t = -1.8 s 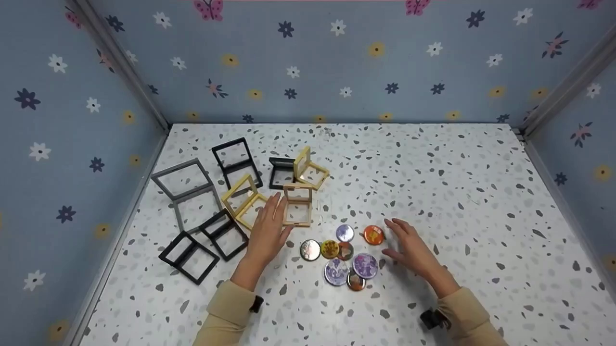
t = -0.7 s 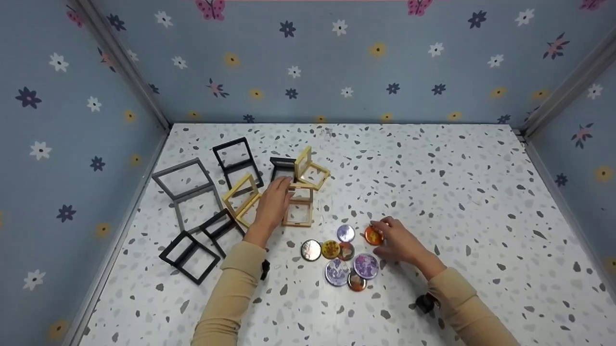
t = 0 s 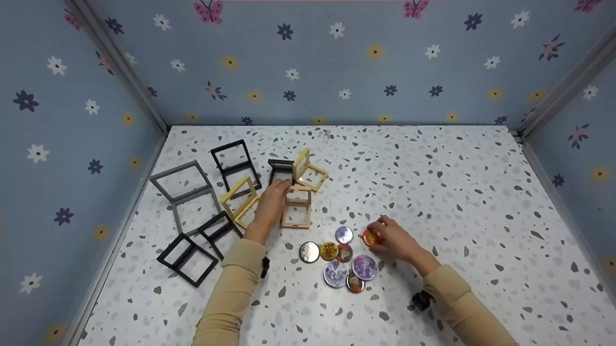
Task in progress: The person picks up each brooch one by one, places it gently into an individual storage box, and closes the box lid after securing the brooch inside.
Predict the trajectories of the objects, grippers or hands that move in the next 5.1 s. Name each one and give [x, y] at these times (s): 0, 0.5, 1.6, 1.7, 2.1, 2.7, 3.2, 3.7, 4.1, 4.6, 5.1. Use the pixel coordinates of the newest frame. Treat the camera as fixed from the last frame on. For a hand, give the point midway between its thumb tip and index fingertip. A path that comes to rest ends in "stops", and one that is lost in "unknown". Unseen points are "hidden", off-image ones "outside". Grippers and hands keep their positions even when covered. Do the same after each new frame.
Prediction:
orange round brooch: [372, 236] [370, 236] [354, 226] [352, 224] [343, 220] [337, 215] [332, 210] stops
small beige frame box: [297, 207] [297, 206] [311, 206] [313, 205] [317, 204] [322, 203] stops
left hand: [285, 180] [285, 181] [296, 185] [297, 186] [301, 186] [308, 187] stops
right hand: [361, 234] [359, 234] [343, 222] [341, 221] [333, 217] [326, 212] [320, 208] [319, 207] [319, 207] [321, 206] [326, 209]

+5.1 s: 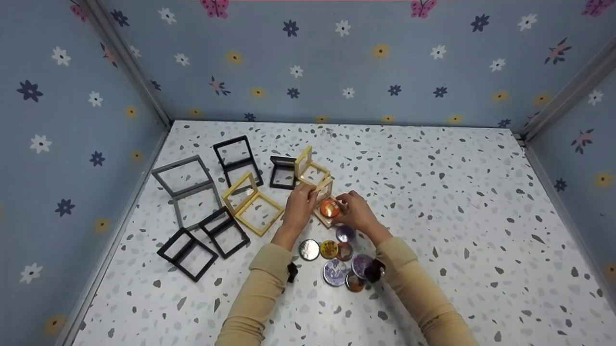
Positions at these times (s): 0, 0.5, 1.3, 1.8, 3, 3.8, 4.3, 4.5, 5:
left hand: [311, 186] [313, 189] [320, 196] [326, 207] [325, 216] stops

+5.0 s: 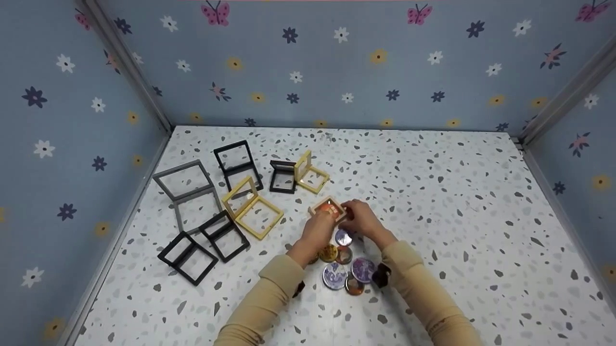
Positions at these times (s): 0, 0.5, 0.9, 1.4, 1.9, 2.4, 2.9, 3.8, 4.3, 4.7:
orange round brooch: [328, 210] [330, 212] [327, 213] [327, 213] [329, 213] [336, 211] [343, 208] [352, 201] [356, 195] [357, 191]
small beige frame box: [328, 211] [330, 213] [327, 214] [326, 214] [328, 213] [336, 212] [343, 209] [352, 202] [356, 196] [357, 191]
small yellow frame box: [310, 173] [310, 173] [310, 173] [310, 173] [312, 173] [312, 174] [312, 175] [318, 188] [319, 200] [321, 206]
left hand: [325, 219] [318, 212] [305, 189] [293, 168] [291, 164] [288, 165] [290, 164] [298, 174] [299, 183] [301, 189]
right hand: [332, 211] [332, 211] [329, 216] [328, 218] [328, 217] [334, 216] [339, 215] [346, 208] [348, 202] [351, 195]

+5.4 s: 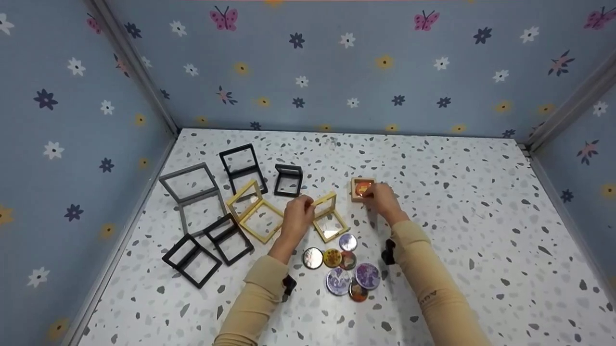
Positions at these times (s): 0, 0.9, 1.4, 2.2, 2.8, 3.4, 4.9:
small lavender round brooch: [347, 242] [347, 242] [347, 242] [347, 242] [347, 242] [348, 242] [337, 227]
right hand: [356, 195] [357, 192] [352, 202] [344, 233] [342, 237] [340, 239] [329, 224]

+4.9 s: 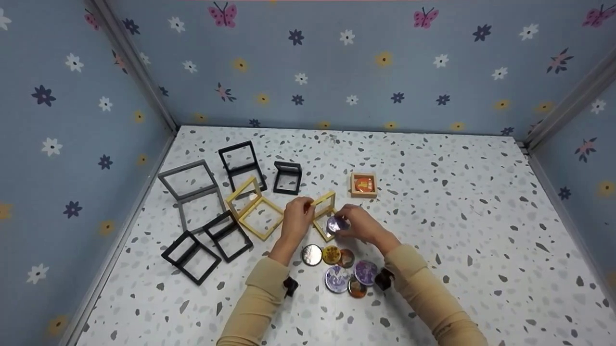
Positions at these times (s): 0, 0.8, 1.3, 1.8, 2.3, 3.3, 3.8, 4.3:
left hand: [308, 199] [308, 199] [308, 199] [308, 199] [308, 199] [316, 210] [318, 219] [321, 226]

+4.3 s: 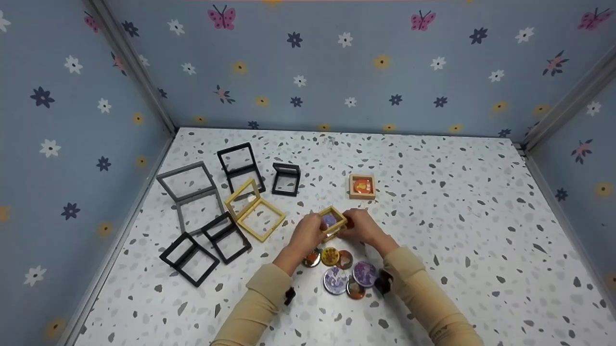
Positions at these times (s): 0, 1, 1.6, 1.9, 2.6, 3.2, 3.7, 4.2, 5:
small yellow frame box: [330, 221] [331, 223] [330, 222] [330, 222] [327, 224] [327, 224] [334, 226] [349, 228] [369, 229]
small lavender round brooch: [329, 222] [329, 222] [329, 222] [329, 222] [327, 223] [327, 224] [334, 226] [349, 228] [370, 229]
left hand: [320, 227] [321, 230] [321, 229] [318, 231] [309, 215] [296, 181] [277, 166] stops
right hand: [332, 224] [330, 223] [331, 223] [332, 222] [329, 225] [330, 229] [336, 230] [349, 233] [368, 236]

